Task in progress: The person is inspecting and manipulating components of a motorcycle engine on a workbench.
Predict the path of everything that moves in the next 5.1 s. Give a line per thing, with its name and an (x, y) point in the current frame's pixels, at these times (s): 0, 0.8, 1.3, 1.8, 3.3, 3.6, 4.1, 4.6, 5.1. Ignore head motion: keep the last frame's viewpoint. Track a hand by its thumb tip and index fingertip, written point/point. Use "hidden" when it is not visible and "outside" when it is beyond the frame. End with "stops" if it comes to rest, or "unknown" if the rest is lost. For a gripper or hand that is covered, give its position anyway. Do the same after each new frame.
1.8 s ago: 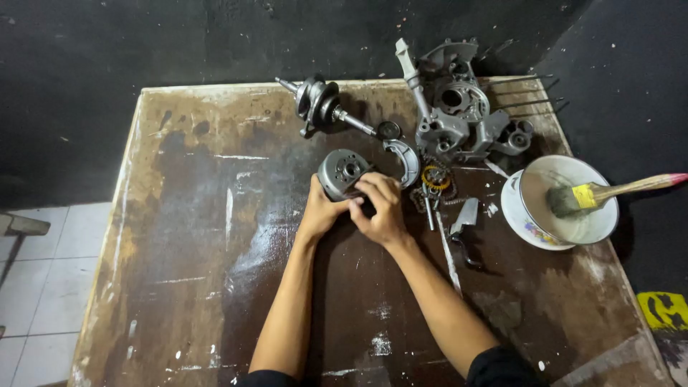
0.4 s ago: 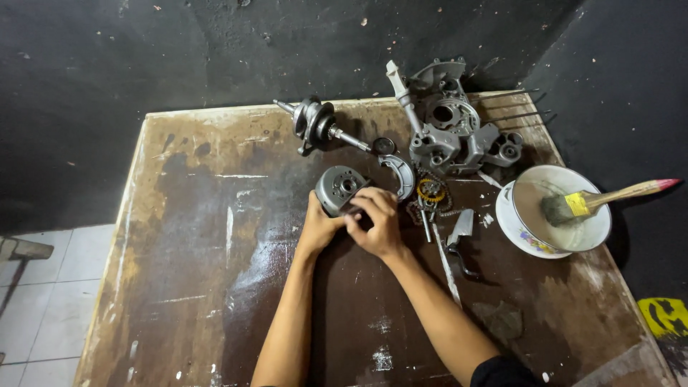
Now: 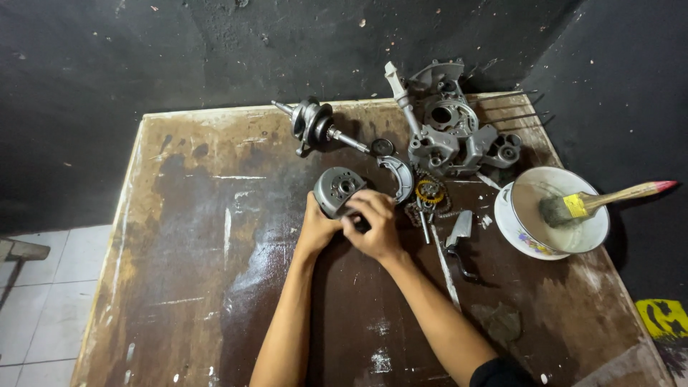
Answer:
dark folded piece of sandpaper: (350, 207) (349, 207) (360, 196) (353, 205) (348, 210) (347, 211) (358, 197) (354, 201) (351, 206)

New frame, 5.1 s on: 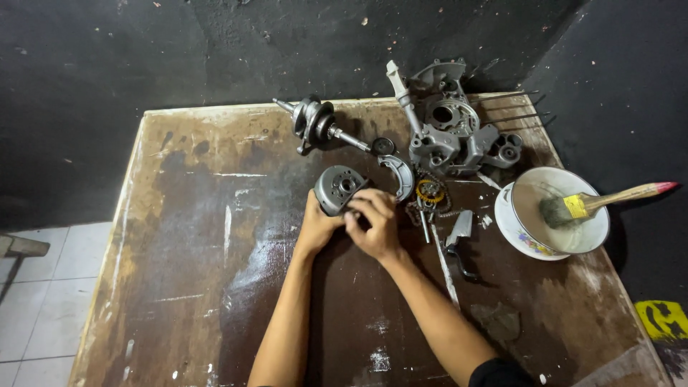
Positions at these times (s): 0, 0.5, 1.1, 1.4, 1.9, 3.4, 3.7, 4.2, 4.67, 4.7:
dark folded piece of sandpaper: (351, 204) (360, 194) (357, 196) (357, 198) (350, 205) (357, 196) (361, 194) (346, 206) (359, 192) (359, 192)
right hand: (347, 214)/(353, 202) (352, 207)/(358, 197) (349, 211)/(354, 199) (352, 210)/(355, 199) (350, 214)/(352, 204) (352, 209)/(358, 199) (353, 208)/(358, 197) (349, 215)/(351, 203) (352, 209)/(360, 191) (353, 208)/(361, 189)

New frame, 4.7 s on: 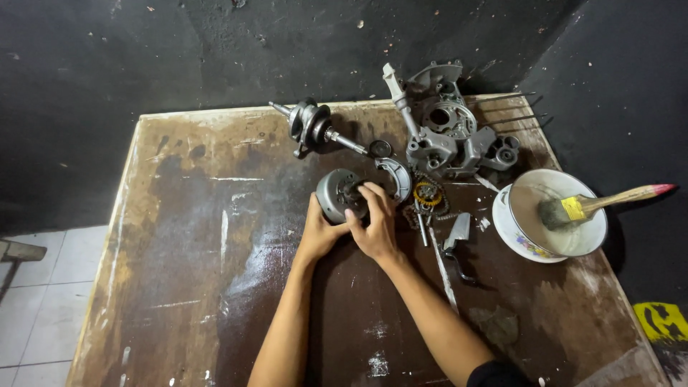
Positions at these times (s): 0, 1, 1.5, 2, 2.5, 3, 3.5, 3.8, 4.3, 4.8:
dark folded piece of sandpaper: (356, 196) (354, 200) (348, 203) (342, 211) (356, 196) (352, 201) (356, 200) (355, 195) (356, 193) (354, 181)

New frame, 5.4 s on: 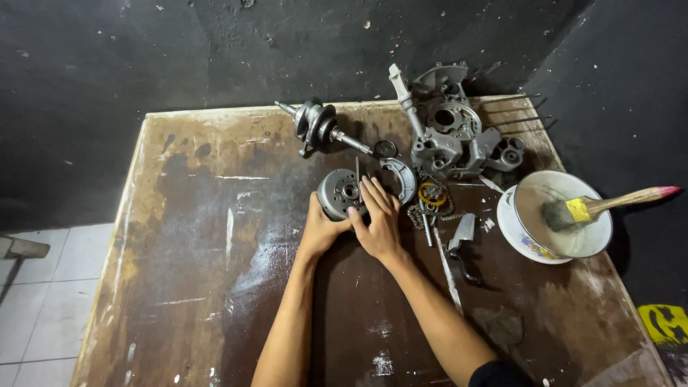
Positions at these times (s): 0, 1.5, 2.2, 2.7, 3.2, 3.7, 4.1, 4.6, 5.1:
dark folded piece of sandpaper: (360, 181) (358, 176) (364, 192) (353, 211) (358, 203) (353, 209) (362, 200) (360, 207) (353, 208)
left hand: (356, 215)/(333, 190) (355, 216)/(333, 190) (355, 211)/(334, 191) (321, 195)/(332, 201) stops
right hand: (353, 208)/(363, 183) (356, 207)/(362, 188) (358, 210)/(365, 195) (348, 220)/(352, 203) (349, 221)/(354, 204) (348, 218)/(353, 203) (354, 212)/(361, 198) (355, 213)/(359, 202) (347, 220)/(353, 206)

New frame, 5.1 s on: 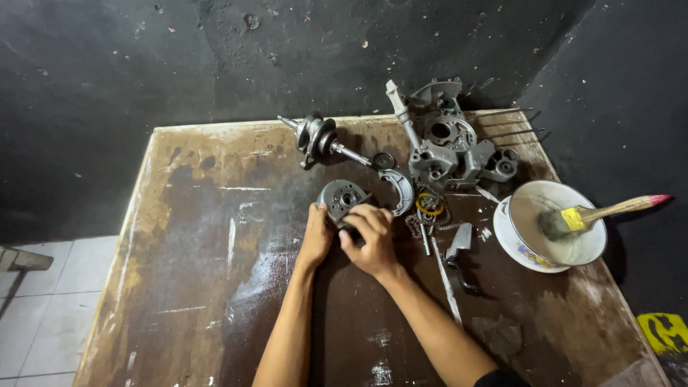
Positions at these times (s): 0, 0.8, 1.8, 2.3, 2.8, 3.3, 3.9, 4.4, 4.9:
dark folded piece of sandpaper: (350, 216) (353, 215) (359, 206) (365, 198) (366, 204) (359, 207) (350, 218) stops
right hand: (344, 227)/(350, 214) (347, 224)/(351, 213) (349, 222)/(354, 212) (355, 219)/(360, 207) (357, 216)/(361, 206) (353, 222)/(357, 210) (347, 231)/(353, 213) stops

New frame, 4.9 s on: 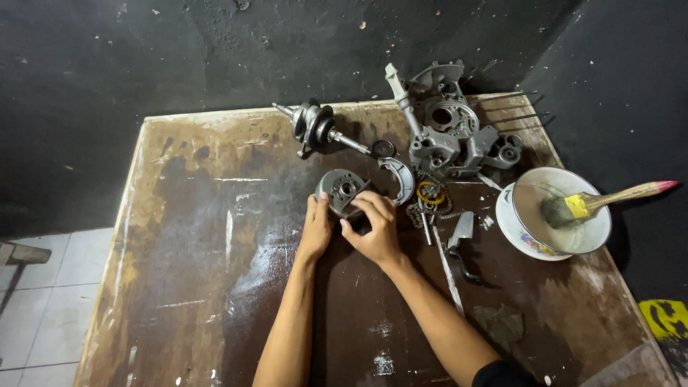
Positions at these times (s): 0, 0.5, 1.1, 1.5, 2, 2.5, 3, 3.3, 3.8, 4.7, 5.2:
dark folded piece of sandpaper: (353, 205) (354, 204) (356, 201) (349, 205) (355, 204) (340, 208) (348, 208) (361, 198) (339, 216) (358, 199) (358, 205)
left hand: (322, 196)/(329, 203) (336, 199)/(338, 189) (345, 206)/(346, 198) (326, 195)/(342, 206) (327, 194)/(342, 205) (323, 195)/(338, 206) (323, 196)/(336, 209) (324, 195)/(342, 205) (324, 198)/(335, 213) (329, 196)/(346, 194) (338, 200)/(351, 196)
right hand: (343, 224)/(354, 204) (348, 218)/(358, 196) (349, 223)/(358, 198) (345, 222)/(353, 200) (345, 217)/(359, 199) (340, 225)/(349, 205) (342, 222)/(353, 204) (351, 213)/(360, 198) (340, 226)/(351, 207) (354, 217)/(364, 190) (349, 219)/(363, 196)

